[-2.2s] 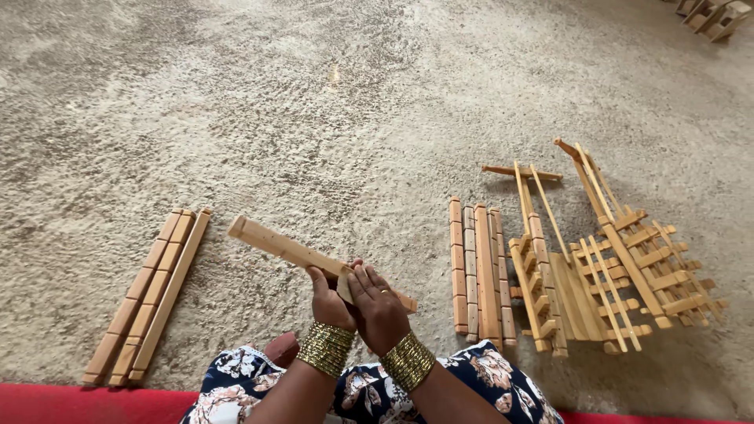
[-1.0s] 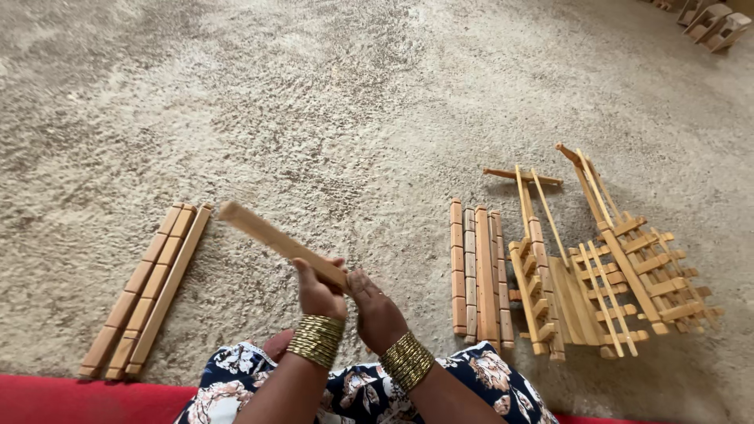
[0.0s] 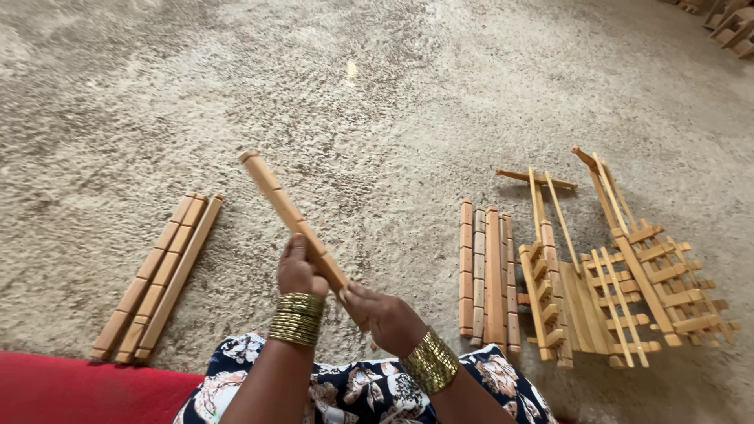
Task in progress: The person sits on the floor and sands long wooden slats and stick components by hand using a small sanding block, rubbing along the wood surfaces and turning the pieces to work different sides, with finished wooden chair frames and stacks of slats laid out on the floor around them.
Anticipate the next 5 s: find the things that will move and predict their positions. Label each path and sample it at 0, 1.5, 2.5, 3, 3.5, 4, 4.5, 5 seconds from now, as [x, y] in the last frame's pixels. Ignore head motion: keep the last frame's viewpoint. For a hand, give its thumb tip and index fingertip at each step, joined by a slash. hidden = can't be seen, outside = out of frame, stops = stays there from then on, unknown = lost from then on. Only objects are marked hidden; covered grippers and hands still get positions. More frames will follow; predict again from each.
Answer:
grooved wooden slat: [303, 232] [387, 272] [343, 243] [384, 264] [325, 239] [350, 249] [379, 259] [342, 240]
small piece of sandpaper: [350, 304] [388, 259] [346, 291] [385, 261] [344, 292] [356, 283] [383, 272] [345, 288]
left hand: [298, 240]/[307, 241] [376, 272]/[392, 282] [330, 250]/[356, 259] [375, 264]/[387, 259] [314, 248]/[337, 252] [341, 256]/[361, 261] [377, 269]/[389, 267] [332, 241]/[355, 241]
right hand: [361, 299]/[344, 296] [396, 267]/[387, 256] [365, 298]/[347, 295] [401, 274]/[383, 263] [368, 301]/[346, 297] [375, 292]/[356, 286] [403, 280]/[386, 268] [368, 301]/[350, 297]

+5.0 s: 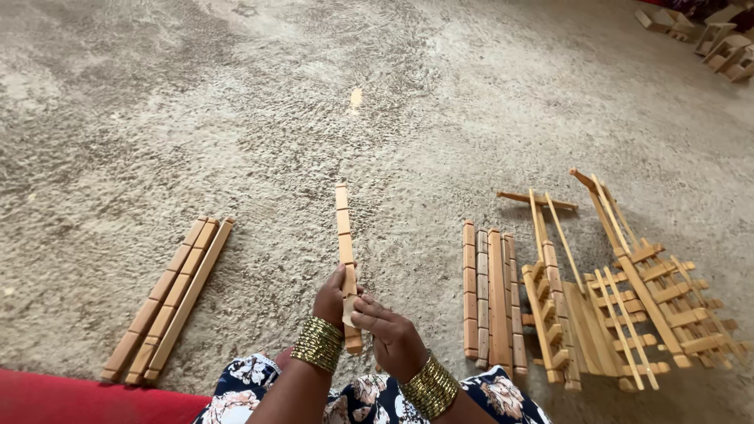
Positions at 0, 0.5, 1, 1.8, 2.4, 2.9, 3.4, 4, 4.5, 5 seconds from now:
grooved wooden slat: [348, 263] [350, 258] [390, 274] [398, 292] [347, 266] [337, 263] [352, 268] [313, 269] [322, 275] [323, 270]
small piece of sandpaper: [350, 310] [345, 314] [382, 287] [400, 274] [345, 308] [341, 313] [352, 302] [339, 316] [340, 322] [350, 312]
left hand: [338, 264]/[361, 263] [338, 270]/[360, 276] [383, 294]/[395, 301] [384, 298]/[400, 316] [336, 272]/[357, 277] [325, 265]/[344, 270] [338, 272]/[360, 280] [314, 266]/[329, 273] [317, 269]/[335, 275] [321, 267]/[335, 270]
right hand: [373, 323]/[355, 319] [370, 318]/[350, 322] [398, 296]/[387, 286] [412, 290]/[403, 274] [359, 316]/[347, 313] [366, 318]/[344, 314] [367, 312]/[353, 303] [360, 328]/[340, 317] [356, 332]/[342, 319] [373, 331]/[356, 309]

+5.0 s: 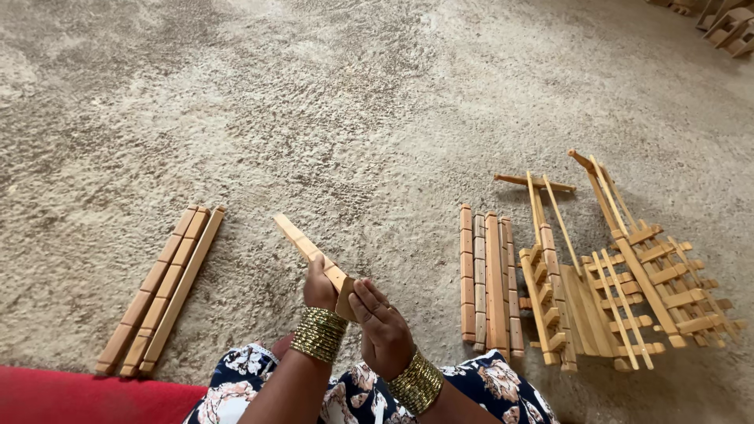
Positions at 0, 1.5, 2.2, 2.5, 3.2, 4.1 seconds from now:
grooved wooden slat: [318, 257] [331, 242] [336, 241] [384, 259] [351, 244] [354, 249]
small piece of sandpaper: [346, 299] [339, 299] [346, 299] [382, 271] [357, 301] [357, 291]
left hand: [316, 253]/[331, 257] [324, 255]/[342, 259] [329, 259]/[347, 255] [382, 293]/[384, 275] [338, 261]/[363, 268] [339, 263]/[361, 262]
right hand: [370, 317]/[352, 295] [360, 310]/[343, 293] [363, 308]/[350, 290] [401, 282]/[387, 261] [372, 297]/[357, 292] [364, 299]/[360, 285]

